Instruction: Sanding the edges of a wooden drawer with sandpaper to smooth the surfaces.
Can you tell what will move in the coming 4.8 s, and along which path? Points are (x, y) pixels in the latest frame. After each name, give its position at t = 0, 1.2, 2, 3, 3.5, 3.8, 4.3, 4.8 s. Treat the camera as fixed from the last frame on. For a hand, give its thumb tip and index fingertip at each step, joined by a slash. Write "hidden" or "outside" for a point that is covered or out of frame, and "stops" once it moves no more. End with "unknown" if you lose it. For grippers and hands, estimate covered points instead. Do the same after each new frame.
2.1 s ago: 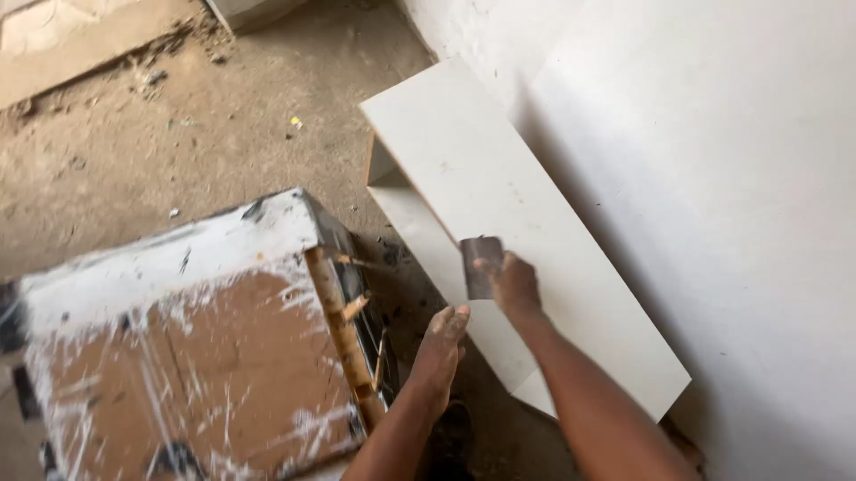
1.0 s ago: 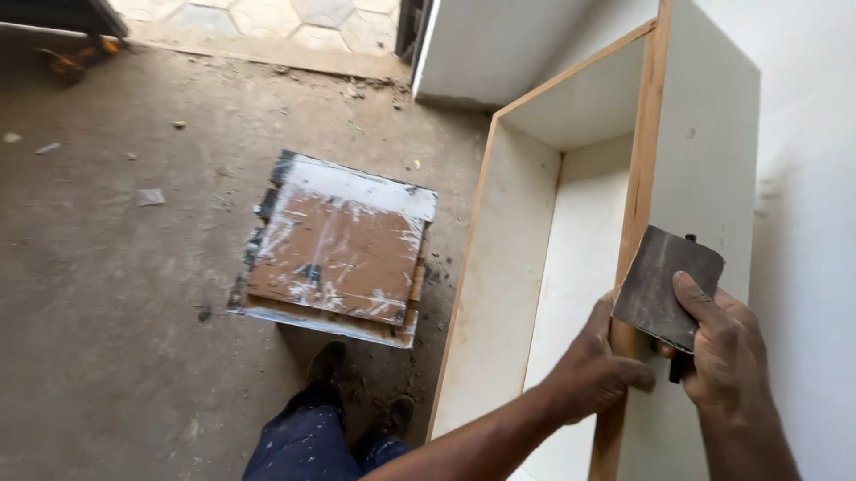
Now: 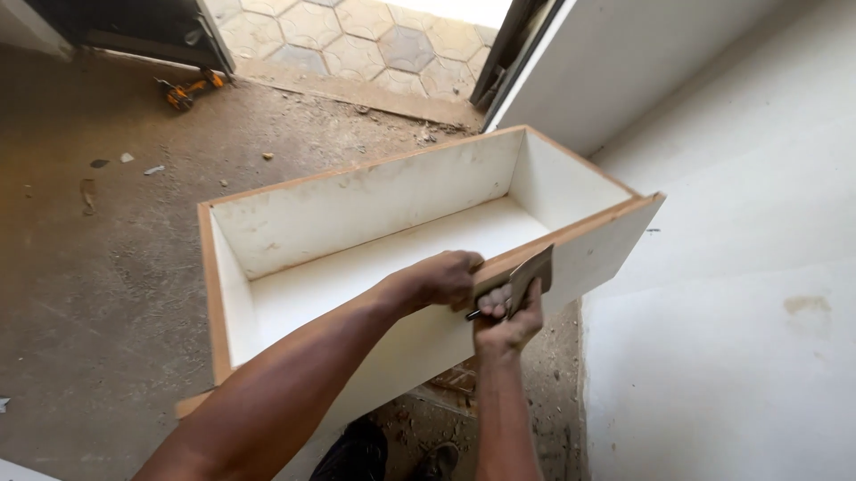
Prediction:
white wooden drawer with black handle: (408, 254) (403, 283) (433, 288) (557, 273) (577, 278) (583, 280) (610, 286) (622, 295)
dark folded sandpaper: (530, 277) (575, 408) (658, 378) (623, 327) hidden hidden hidden hidden
left hand: (460, 299)/(471, 291) (438, 351)/(434, 352) (572, 392)/(556, 351) (623, 351)/(623, 345) (633, 353)/(625, 350) (622, 359)/(619, 351) (634, 357)/(632, 356) (636, 367)/(625, 355)
right hand: (540, 280)/(512, 297) (583, 406)/(586, 385) (665, 367)/(680, 349) (641, 317)/(615, 322) (584, 328)/(575, 318) (587, 316)/(567, 325) (647, 306)/(626, 317) (636, 337)/(626, 339)

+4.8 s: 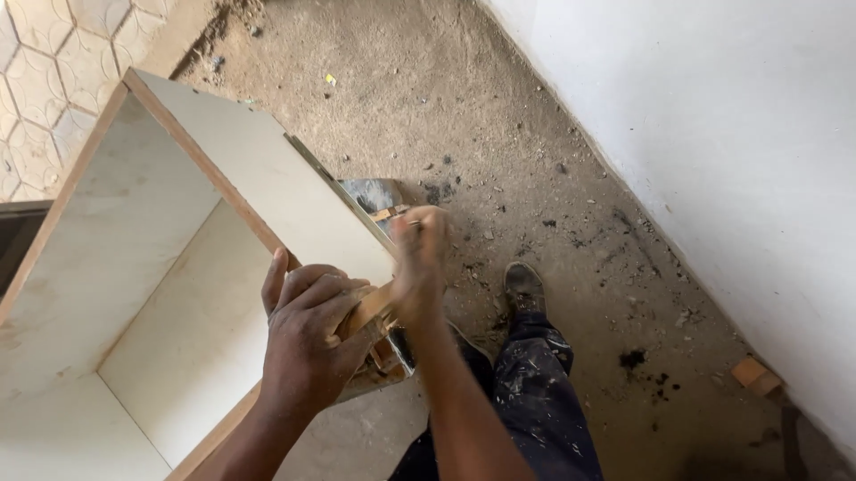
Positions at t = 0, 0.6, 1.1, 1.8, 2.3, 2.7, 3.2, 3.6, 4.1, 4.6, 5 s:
white wooden drawer with black handle: (174, 307) (156, 335) (205, 323) (202, 337) (142, 348) (119, 353) (140, 347) (135, 363) (148, 362) (179, 359) (182, 360)
dark folded sandpaper: hidden hidden hidden hidden hidden (411, 278) (418, 275) (402, 299) (412, 312) (445, 282) (447, 266)
left hand: (389, 314)/(374, 299) (375, 310)/(369, 300) (387, 320)/(372, 300) (383, 316)/(380, 301) (388, 323)/(372, 303) (385, 322)/(371, 306) stops
right hand: (405, 224)/(401, 235) (420, 221)/(419, 241) (423, 219)/(424, 220) (318, 268)/(318, 207) (345, 254)/(367, 206) (382, 288)/(403, 264) (411, 293)/(415, 279) (409, 310)/(391, 276) (413, 321)/(399, 297) (444, 286)/(436, 266) (447, 268)/(436, 273)

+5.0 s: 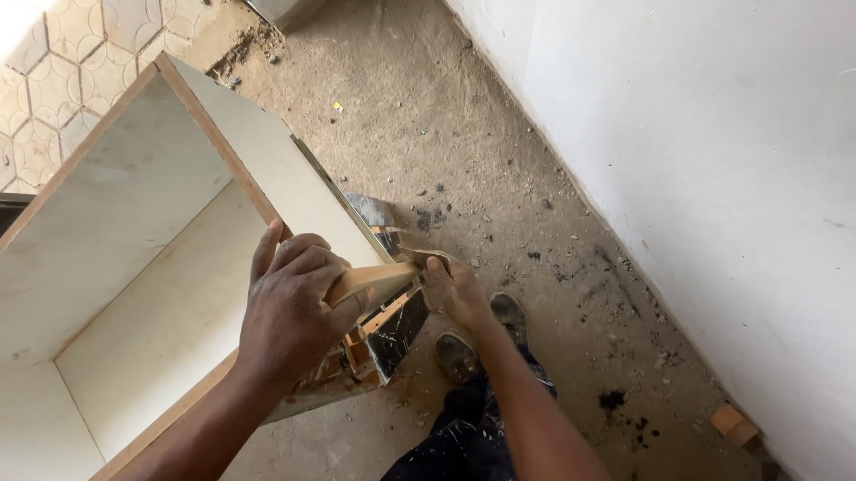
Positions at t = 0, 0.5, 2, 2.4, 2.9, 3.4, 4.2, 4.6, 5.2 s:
white wooden drawer with black handle: (160, 294) (171, 279) (143, 282) (153, 283) (159, 280) (157, 282) (140, 291) (119, 302) (69, 359)
dark folded sandpaper: (428, 259) (417, 255) (358, 268) (361, 273) (364, 279) (367, 286) (383, 269) (392, 267) (407, 283)
left hand: (369, 291)/(350, 280) (380, 288)/(348, 286) (368, 280)/(314, 214) (376, 288)/(324, 219) (369, 291)/(336, 270) (362, 287)/(329, 278) (374, 300)/(333, 270) (364, 301)/(322, 236) (350, 305)/(322, 241)
right hand: (428, 257)/(417, 268) (419, 261)/(424, 292) (373, 275)/(348, 260) (417, 256)/(398, 261) (404, 272)/(378, 261) (383, 311)/(360, 276) (395, 281)/(376, 263) (395, 270)/(390, 259) (395, 281)/(406, 315)

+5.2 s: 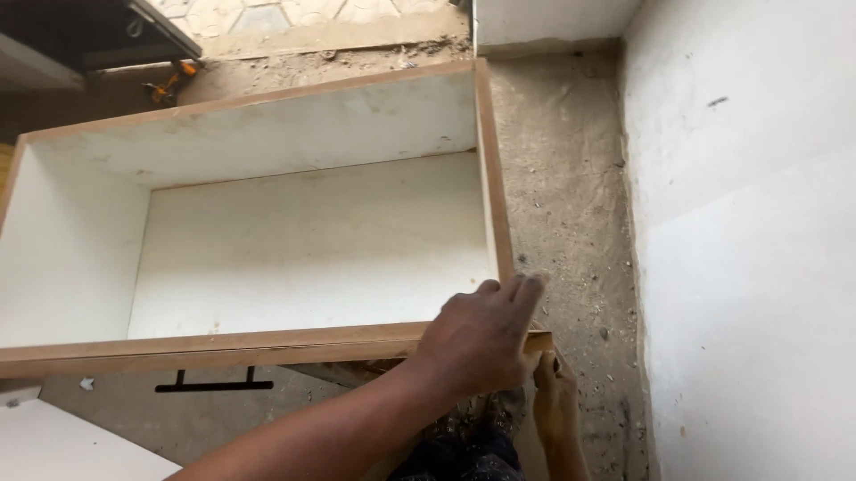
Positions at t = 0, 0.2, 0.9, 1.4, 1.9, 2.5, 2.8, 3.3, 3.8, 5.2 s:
white wooden drawer with black handle: (281, 240) (264, 237) (328, 249) (387, 265) (416, 244) (371, 235) (380, 232) (407, 228) (352, 217) (215, 272)
dark folded sandpaper: (556, 355) (563, 353) (546, 339) (545, 351) (565, 349) (558, 369) (553, 362) (562, 370) hidden (531, 298)
left hand: (532, 352)/(542, 286) (534, 355)/(540, 286) (545, 351)/(541, 269) (532, 350)/(540, 298) (540, 350)/(532, 327) (530, 349)/(520, 346) (526, 357)/(518, 346) (551, 309)/(549, 266) (523, 291)/(483, 236) (499, 315)/(472, 349)
right hand: (547, 347)/(535, 380) (589, 372)/(551, 322) (554, 355)/(543, 382) (545, 354)/(515, 364) (571, 352)/(535, 324) (558, 382)/(557, 339) (567, 370)/(549, 323) (566, 381)/(578, 336) (551, 329)/(518, 318) (516, 246)/(516, 228)

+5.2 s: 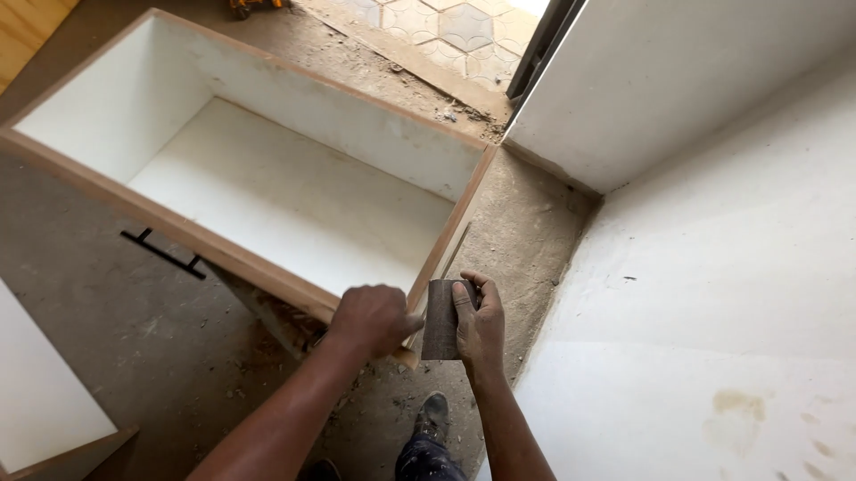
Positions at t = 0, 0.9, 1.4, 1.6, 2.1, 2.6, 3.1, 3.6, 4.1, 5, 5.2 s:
white wooden drawer with black handle: (261, 187) (267, 258) (290, 259) (293, 263) (283, 261) (282, 279) (286, 262) (285, 260) (283, 259) (283, 268) (286, 267)
dark folded sandpaper: (445, 318) (379, 372) (443, 327) (433, 325) (435, 314) (399, 344) (364, 372) (444, 303) (451, 297) (373, 362) (367, 364)
left hand: (420, 319)/(390, 333) (317, 369)/(309, 378) (319, 372)/(310, 376) (317, 372)/(310, 377) (321, 362)/(303, 380) (309, 345)/(313, 330) (313, 346)/(310, 351) (313, 344)/(307, 362) (312, 349)/(308, 357) (310, 342)/(308, 346) (310, 343)/(309, 346)
right hand: (455, 282)/(460, 273) (401, 340)/(433, 336) (464, 294)/(473, 298) (459, 306)/(476, 313) (434, 262)/(446, 252) (395, 321)/(398, 326) (355, 351)/(367, 352) (453, 261)/(450, 251) (461, 256)/(514, 278) (374, 355)/(383, 356) (376, 347)/(384, 340)

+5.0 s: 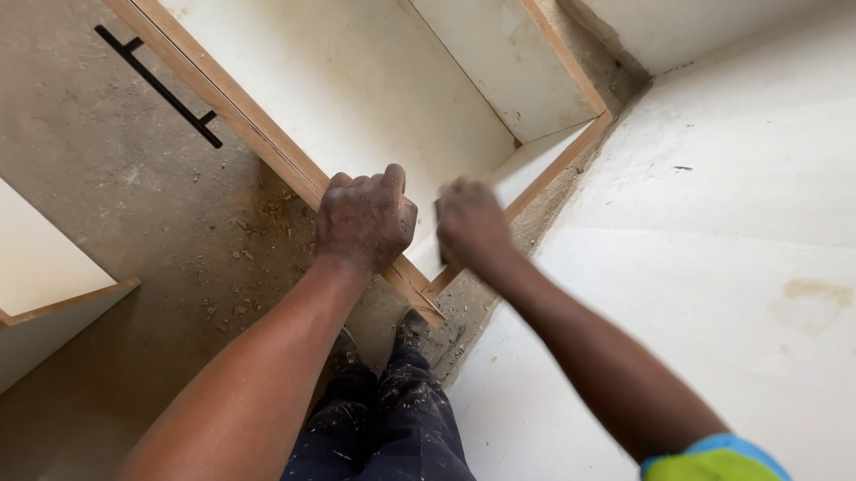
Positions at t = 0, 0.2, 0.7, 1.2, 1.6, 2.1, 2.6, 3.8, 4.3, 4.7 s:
dark folded sandpaper: (443, 230) (444, 230) (448, 232) (510, 256) (519, 248) (453, 297) (454, 290) (519, 231) (572, 148) (505, 204)
left hand: (402, 197)/(395, 202) (398, 198)/(393, 203) (398, 200)/(392, 203) (402, 206)/(391, 201) (408, 207)/(392, 202) (408, 211)/(393, 205) (405, 214)/(390, 207) (400, 216)/(383, 218) (402, 212)/(384, 214) (397, 208)/(386, 210)
right hand: (443, 222)/(456, 223) (453, 212)/(456, 207) (427, 218)/(443, 191) (489, 241)/(508, 248) (489, 227)/(503, 233) (434, 291)/(459, 298) (434, 279)/(456, 290) (508, 237)/(518, 251) (569, 144)/(562, 140) (498, 224)/(488, 201)

